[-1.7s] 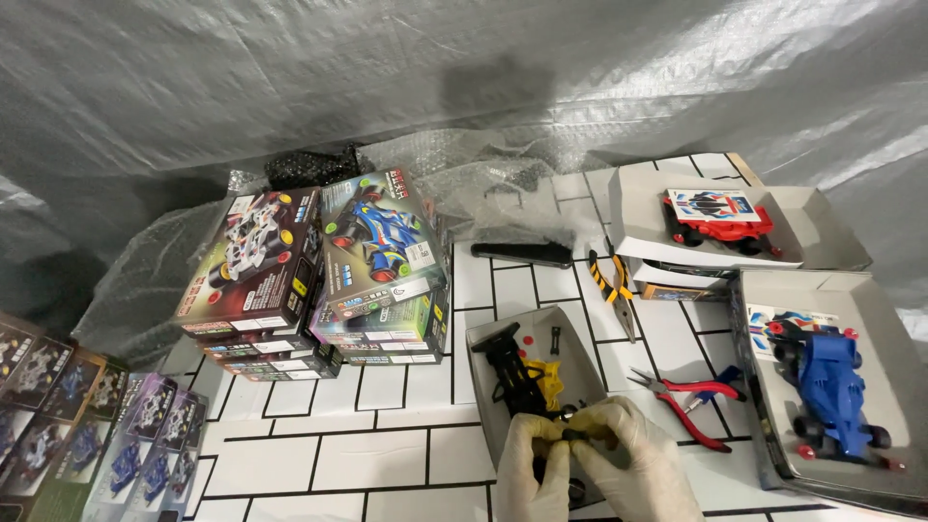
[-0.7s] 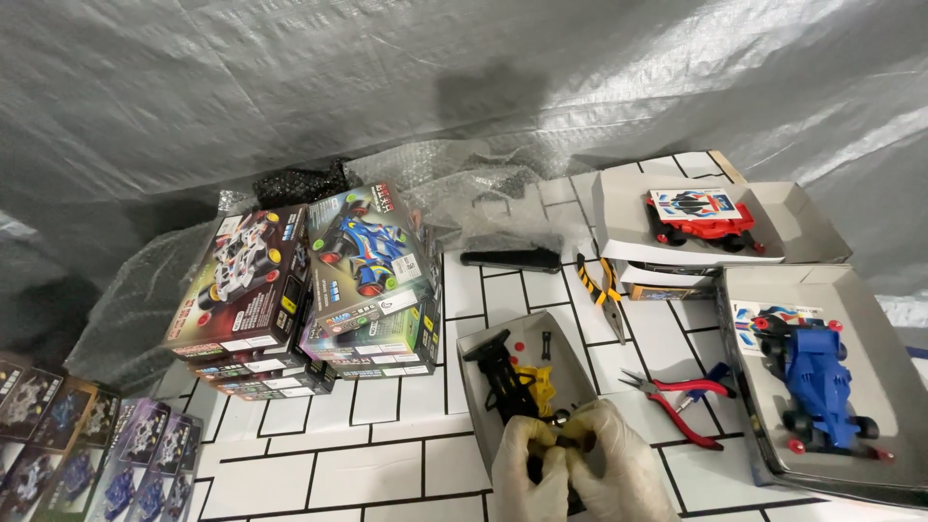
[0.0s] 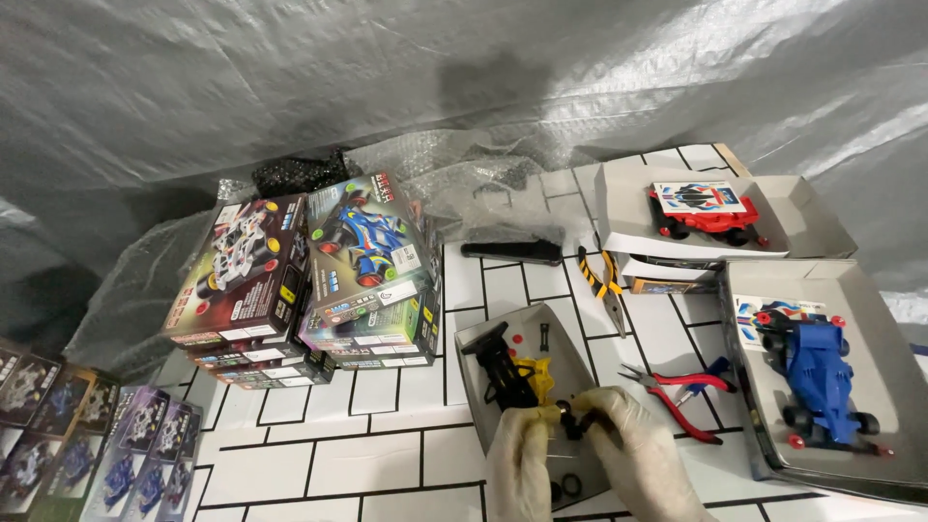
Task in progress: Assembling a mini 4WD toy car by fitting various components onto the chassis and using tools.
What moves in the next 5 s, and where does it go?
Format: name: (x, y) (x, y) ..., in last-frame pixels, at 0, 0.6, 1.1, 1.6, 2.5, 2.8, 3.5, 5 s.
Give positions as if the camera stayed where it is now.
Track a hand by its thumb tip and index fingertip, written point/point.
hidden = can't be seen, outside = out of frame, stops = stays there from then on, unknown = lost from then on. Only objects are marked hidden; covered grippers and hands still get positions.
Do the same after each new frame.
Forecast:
small black wheel: hidden hidden hidden hidden (505, 487) (504, 448) (537, 434) (570, 434)
left hand: (537, 424)/(558, 420) (521, 447)/(531, 420) (534, 454)/(523, 406) (560, 472)/(535, 422) (526, 487)/(503, 465) (492, 437)/(521, 441) (526, 448)/(520, 443) (561, 455)/(560, 450)
right hand: (594, 429)/(576, 403) (578, 431)/(564, 404) (548, 455)/(545, 443) (565, 475)/(546, 462) (562, 392)/(542, 375) (549, 412)/(538, 372) (539, 448)/(535, 431) (580, 457)/(571, 429)

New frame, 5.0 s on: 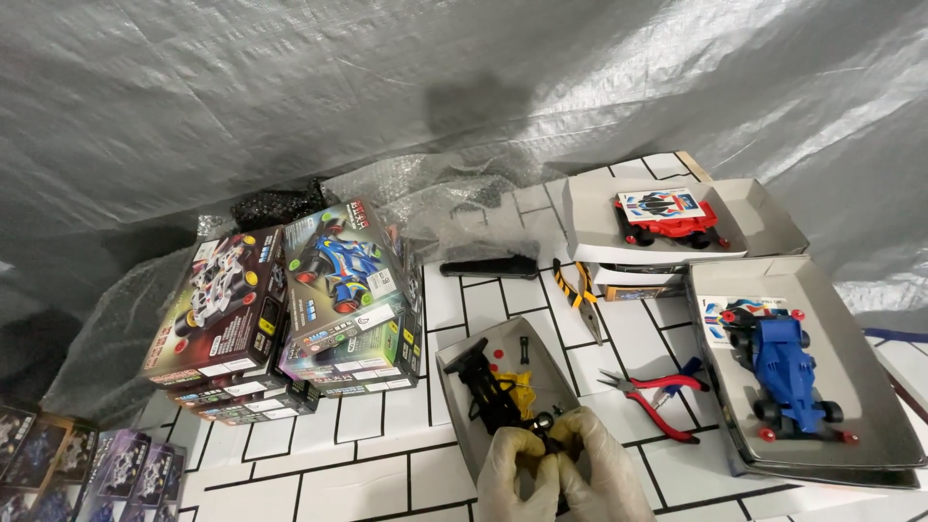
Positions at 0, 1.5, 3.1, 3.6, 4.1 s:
grey cardboard box tray with car parts: (510, 409) (510, 409) (516, 422) stops
left hand: (545, 467)/(542, 461) (558, 457)/(557, 445) (494, 438)/(473, 419) (493, 429)/(476, 412) (501, 431)/(479, 418)
right hand: (564, 467)/(554, 440) (574, 449)/(561, 424) (577, 459)/(565, 440) (586, 401)/(549, 407) (567, 498)/(554, 485)

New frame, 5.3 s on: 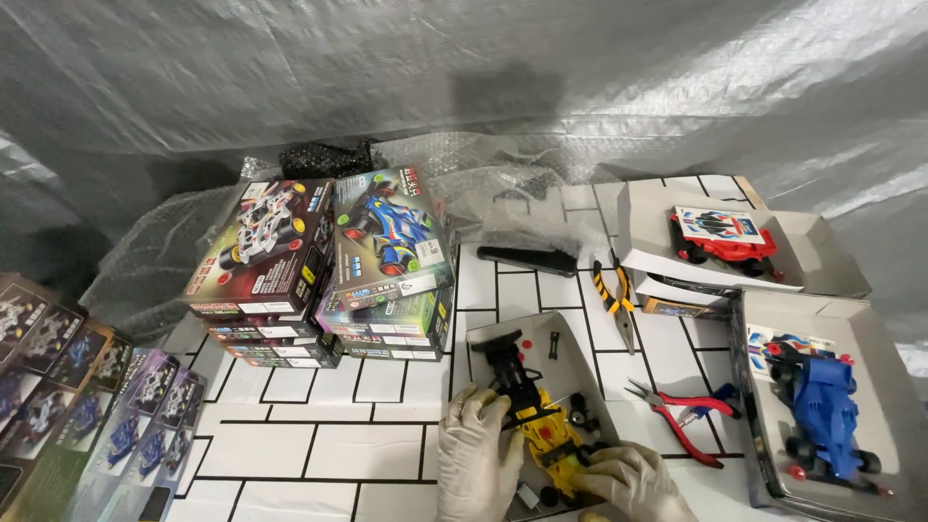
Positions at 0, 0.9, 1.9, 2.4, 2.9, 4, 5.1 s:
left hand: (522, 432)/(504, 397) (472, 443)/(470, 410) (472, 422)/(473, 413) (477, 413)/(481, 413) (479, 419)/(479, 421) (482, 353)/(483, 364) (465, 355)/(478, 330)
right hand: (581, 510)/(576, 472) (600, 409)/(603, 379) (602, 415)/(601, 384) (606, 417)/(602, 385) (606, 397)/(614, 361) (605, 384)/(601, 347) (588, 346)/(576, 333)

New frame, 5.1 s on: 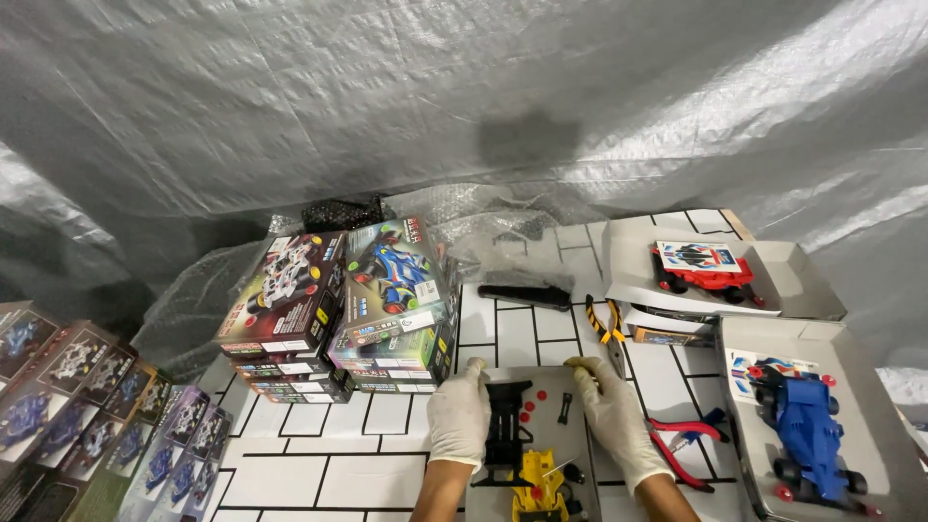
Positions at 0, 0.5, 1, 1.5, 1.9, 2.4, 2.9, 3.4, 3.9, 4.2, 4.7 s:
printed toy car box lid: hidden hidden hidden hidden hidden hidden hidden (582, 449) (584, 446) (581, 446) (601, 459)
left hand: (465, 387)/(478, 363) (482, 384)/(485, 373) (467, 394)/(479, 378) (476, 382)/(487, 377) (476, 386)/(493, 378) (471, 386)/(477, 393) (471, 389)/(478, 387) (492, 401)/(479, 398) (524, 384)/(481, 386) (539, 380)/(505, 399) (528, 372)/(501, 389)
right hand: (578, 374)/(568, 362) (580, 378)/(570, 368) (579, 377)/(566, 367) (574, 380)/(565, 369) (578, 378)/(570, 368) (572, 380)/(558, 373) (578, 380)/(565, 359) (564, 394)/(555, 367) stops

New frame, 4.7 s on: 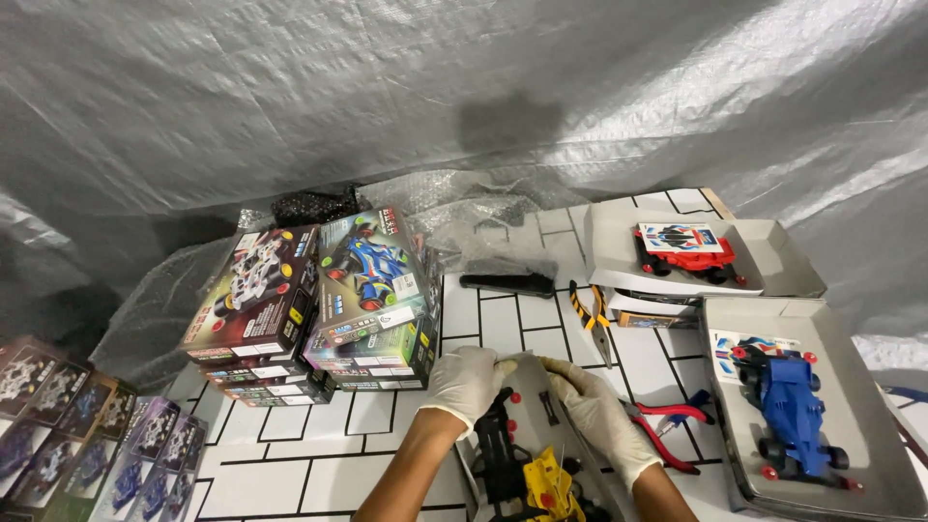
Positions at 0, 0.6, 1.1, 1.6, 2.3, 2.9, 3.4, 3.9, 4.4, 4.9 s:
grey cardboard box tray with car parts: (534, 449) (506, 440) (445, 497) (528, 457) (525, 506) (525, 506) (525, 506) hidden hidden hidden
printed toy car box lid: (590, 447) (586, 437) (570, 385) (512, 328) (532, 419) (534, 411) (529, 435) stops
left hand: (514, 362)/(488, 379) (463, 324)/(443, 347) (442, 403)/(413, 427) (460, 386)/(446, 424) (457, 416)/(433, 382) (443, 406)/(444, 376) (432, 422)/(446, 401) (446, 513)/(445, 444) outside/(442, 454) (447, 517)/(438, 458)
right hand: (550, 377)/(539, 360) (550, 374)/(542, 365) (629, 316)/(636, 283) (539, 372)/(527, 331) (612, 476)/(604, 408) (606, 475)/(606, 420) (608, 510)/(610, 442) (612, 503)/(620, 436) (618, 500)/(626, 428) (612, 504)/(617, 430)

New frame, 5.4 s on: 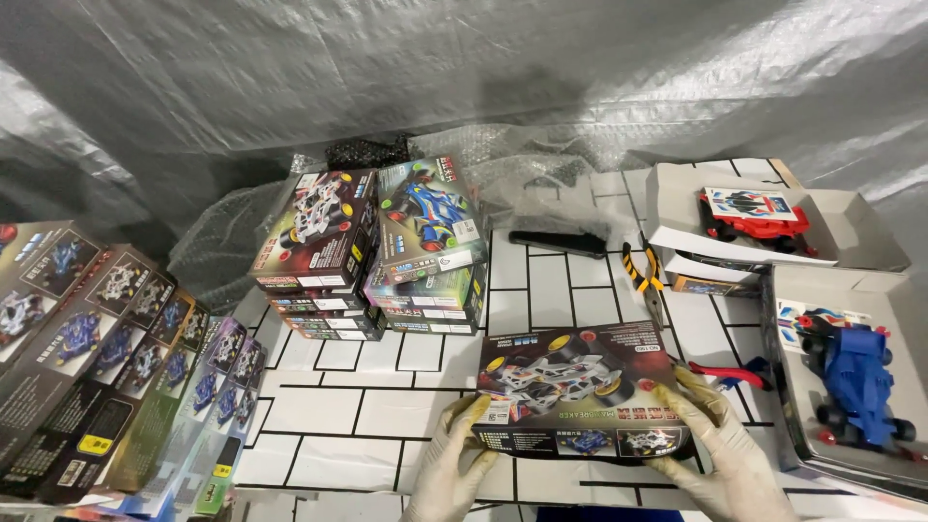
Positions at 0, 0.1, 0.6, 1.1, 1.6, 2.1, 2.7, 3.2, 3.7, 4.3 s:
left hand: (493, 453)/(487, 401) (493, 456)/(488, 403) (501, 457)/(490, 406) (596, 475)/(580, 385) (624, 438)/(641, 391) (641, 458)/(641, 390) (626, 436)/(643, 394) (628, 448)/(640, 396) (625, 450)/(647, 404) (644, 473)/(640, 412)
right hand: (653, 465)/(658, 388) (651, 469)/(654, 391) (654, 465)/(664, 395) (669, 467)/(704, 395) (661, 456)/(692, 442) (677, 454)/(691, 442) (666, 449)/(692, 427) (665, 451)/(680, 423) (666, 465)/(668, 416) (662, 443)/(669, 405)

